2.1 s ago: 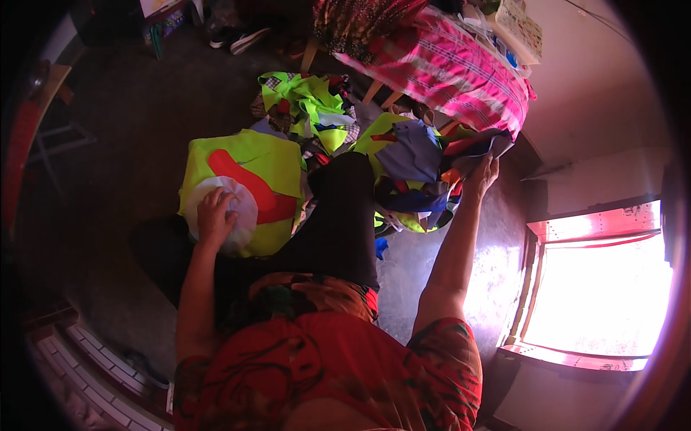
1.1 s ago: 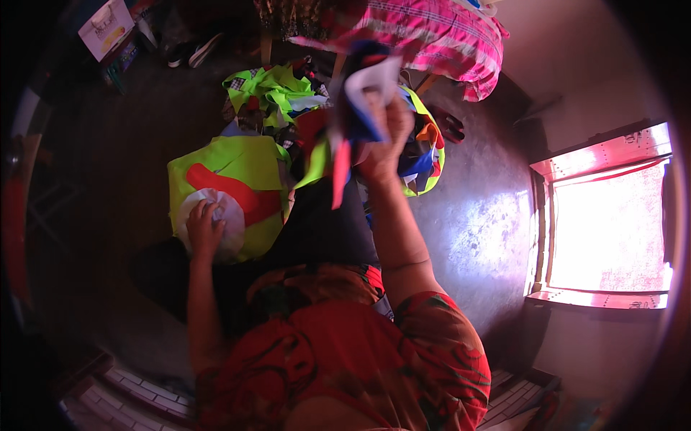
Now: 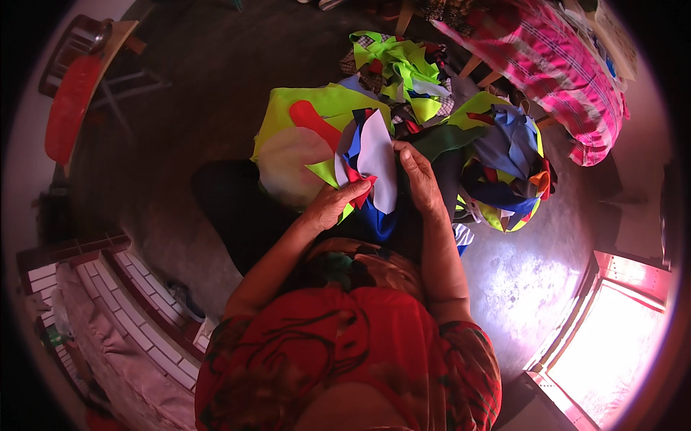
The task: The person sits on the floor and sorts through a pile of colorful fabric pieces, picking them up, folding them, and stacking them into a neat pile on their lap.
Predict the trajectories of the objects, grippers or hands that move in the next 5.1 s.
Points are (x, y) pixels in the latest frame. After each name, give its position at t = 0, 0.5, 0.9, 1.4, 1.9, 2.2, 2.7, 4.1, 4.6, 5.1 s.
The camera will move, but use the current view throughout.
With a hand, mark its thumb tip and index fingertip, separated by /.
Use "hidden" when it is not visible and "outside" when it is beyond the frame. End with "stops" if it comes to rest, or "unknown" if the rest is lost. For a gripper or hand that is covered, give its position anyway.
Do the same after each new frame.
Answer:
bunch of colorful fabric scraps: (365, 189) (369, 197) (386, 197) (390, 207) (390, 212) (382, 204) (378, 207) (412, 203) (413, 207) (415, 218)
pale lavender round fabric piece: (378, 159) (378, 160) (394, 164) (384, 171) (388, 172) (377, 162) (369, 157) (316, 90) (347, 138) (347, 138)
dark blue fan-shaped fabric piece: (355, 142) (345, 141) (364, 147) (354, 162) hidden hidden hidden (327, 145) (326, 164) (315, 167)
neon green fabric piece: (324, 172) (329, 171) (342, 163) hidden hidden hidden hidden (355, 216) (354, 215) (354, 231)
bright blue fabric piece: (377, 219) (381, 223) (405, 224) (410, 226) (401, 223) (393, 217) (385, 215) (420, 191) (420, 194) (419, 206)
left hand: (365, 182)/(372, 177) (371, 185)/(371, 174) (348, 171)/(356, 151) (358, 189)/(353, 144) (366, 165)/(366, 158) (353, 147)/(354, 150) (347, 141)/(344, 139) (296, 114)/(307, 109) (326, 176)/(318, 153) (356, 212)/(361, 205)
right hand: (402, 152)/(384, 147) (376, 172)/(377, 153) (397, 167)/(392, 155) (387, 170)/(374, 157) (396, 189)/(369, 152) (386, 194)/(370, 151) (380, 199)/(365, 172) (427, 202)/(403, 174) (429, 207)/(403, 178) (423, 230)/(398, 188)

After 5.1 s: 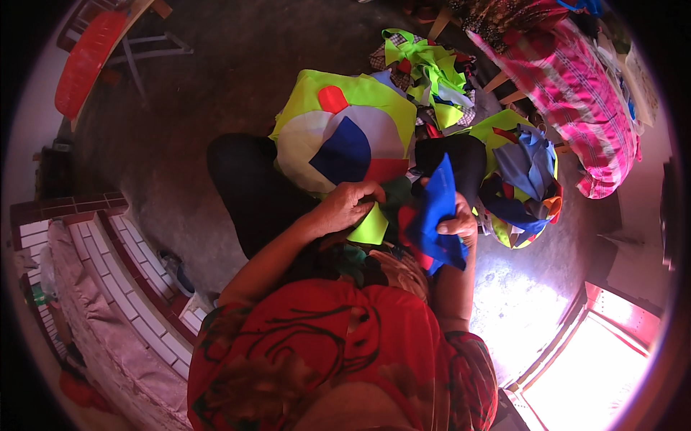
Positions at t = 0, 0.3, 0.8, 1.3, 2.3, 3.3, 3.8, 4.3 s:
bunch of colorful fabric scraps: (434, 221) (420, 231) (458, 241) (457, 240) (459, 236) stops
neon green fabric piece: (369, 225) (395, 237) (451, 216) (446, 211) (448, 205) stops
bright blue fabric piece: (439, 210) (422, 215) (498, 206) (494, 201) (492, 195) stops
left hand: (374, 207)/(380, 201) (406, 214)/(409, 209) (363, 189)/(366, 176) (357, 171)/(355, 165) (351, 191)/(355, 182) (357, 199)/(360, 193) (361, 185)/(364, 172) (336, 160)/(327, 143)
right hand: (440, 234)/(421, 189) (413, 237)/(404, 205) (477, 223)/(467, 204) (476, 220)/(464, 206) (478, 222)/(464, 204) (475, 219)/(464, 200) stops

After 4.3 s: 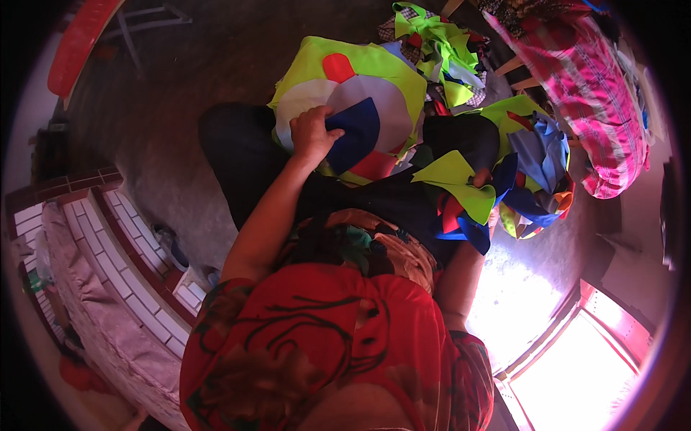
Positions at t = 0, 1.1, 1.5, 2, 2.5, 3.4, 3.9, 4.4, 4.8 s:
dark blue fan-shaped fabric piece: (353, 135) (359, 137) (368, 158) (392, 145) (365, 142) (360, 148) (358, 138) stops
left hand: (340, 131)/(330, 113) (350, 151)/(346, 138) (355, 170)/(365, 157) (370, 150)/(390, 133) (351, 147)/(364, 132) (340, 152)/(337, 142) (360, 140)/(356, 131) (390, 168)/(390, 165) (393, 169)/(393, 165)
right hand: (483, 203)/(476, 183) (484, 199)/(476, 179) (482, 199)/(475, 179) (486, 202)/(478, 179) (486, 202)/(480, 179) (485, 201)/(479, 178) (496, 193)/(485, 192) stops

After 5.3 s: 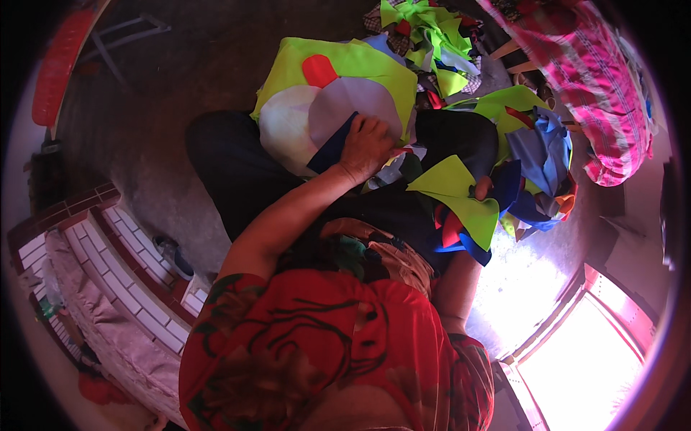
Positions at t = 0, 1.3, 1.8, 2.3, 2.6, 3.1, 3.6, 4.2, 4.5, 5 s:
bunch of colorful fabric scraps: (462, 228) (462, 140) (413, 104) (375, 104) (367, 107) (377, 102) (377, 99) (379, 98) stops
neon green fabric piece: (457, 195) (441, 103) (379, 71) (326, 76) (288, 57) (313, 62) (315, 55) (301, 68) stops
bright blue fabric piece: (506, 183) (500, 76) (426, 99) (376, 90) (371, 92) (380, 89) (379, 87) (382, 88) stops
left hand: (391, 151)/(389, 144) (371, 133)/(365, 97) (352, 109)/(332, 72) (329, 85)/(333, 83) (291, 64)/(295, 69) (284, 79)/(295, 66) (289, 69)/(298, 62) (269, 68)/(279, 54) (275, 77)/(266, 81) (287, 81)/(278, 81)
right hand: (493, 199)/(477, 192) (489, 110)/(466, 95) (413, 86)/(404, 69) (376, 87)/(367, 83) (370, 93)/(362, 91) (376, 83)/(370, 81) (379, 83)/(372, 81) stops

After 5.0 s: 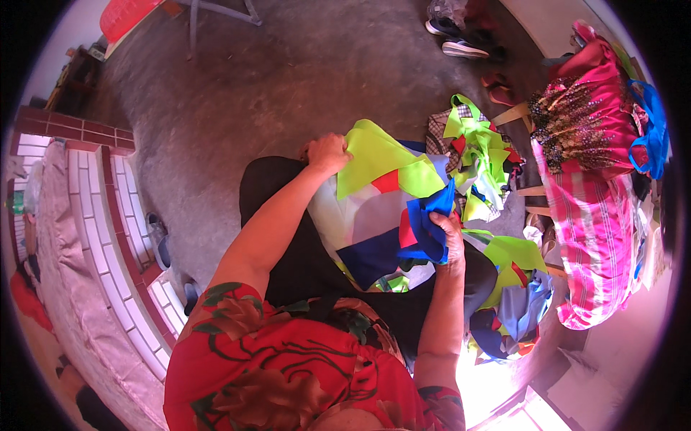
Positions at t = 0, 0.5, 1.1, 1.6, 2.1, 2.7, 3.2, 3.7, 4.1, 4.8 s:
bunch of colorful fabric scraps: (426, 224) (422, 223) (425, 225) (422, 225) (423, 224) (425, 225) (426, 223) (442, 225) stops
neon green fabric piece: (366, 156) (367, 149) (364, 147) (364, 149) (371, 145) (376, 153) (381, 155) (379, 156) (371, 152) (370, 151)
bright blue fabric piece: (433, 215) (429, 214) (431, 216) (428, 216) (428, 215) (430, 217) (431, 215) (452, 219) stops
left hand: (350, 157)/(342, 152) (350, 146)/(345, 130) (342, 146)/(350, 115) (341, 144)/(346, 116) (367, 168)/(368, 157) (357, 171)/(357, 169) (362, 160)/(356, 157) (366, 170)/(373, 156) (370, 192)/(382, 177) (371, 187)/(373, 178)
right hand: (433, 213)/(428, 204) (431, 213)/(426, 205) (432, 213)/(428, 202) (429, 214)/(424, 206) (429, 215)/(424, 206) (432, 214)/(427, 205) (433, 214)/(428, 205) (457, 213)/(453, 201) stops

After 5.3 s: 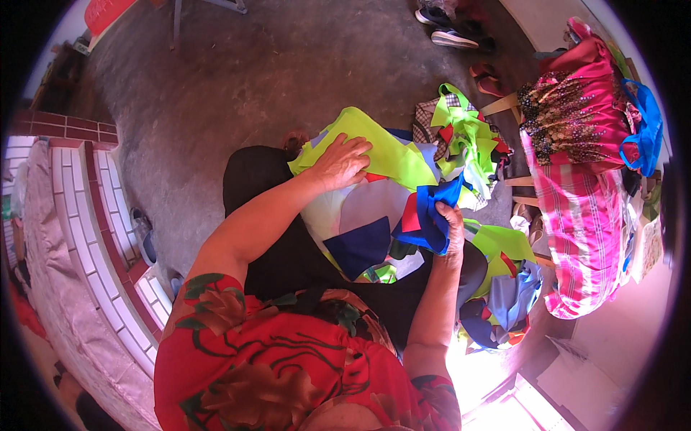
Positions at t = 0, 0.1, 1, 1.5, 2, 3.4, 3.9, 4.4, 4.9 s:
bunch of colorful fabric scraps: (426, 215) (426, 216) (425, 215) (423, 217) (423, 217) (442, 250) (421, 261) (416, 267) (418, 261)
neon green fabric piece: (351, 138) (350, 139) (345, 137) (346, 137) (347, 136) (382, 166) stops
bright blue fabric piece: (434, 208) (433, 208) (432, 208) (432, 210) (431, 210) (451, 245) (435, 244) (433, 235) (385, 169)
left hand: (361, 173)/(359, 168) (361, 173)/(359, 168) (356, 178)/(355, 175) (355, 177)/(355, 173) (353, 175)/(354, 172) (377, 191)/(384, 174) (437, 238)/(435, 225) (434, 208)/(432, 206) (390, 138)/(387, 130)
right hand: (439, 204)/(435, 189) (439, 203)/(435, 188) (436, 203)/(433, 191) (437, 203)/(433, 193) (436, 203)/(433, 192) (458, 242)/(456, 230) (431, 248)/(431, 233) (423, 261)/(431, 245) (426, 254)/(434, 244)

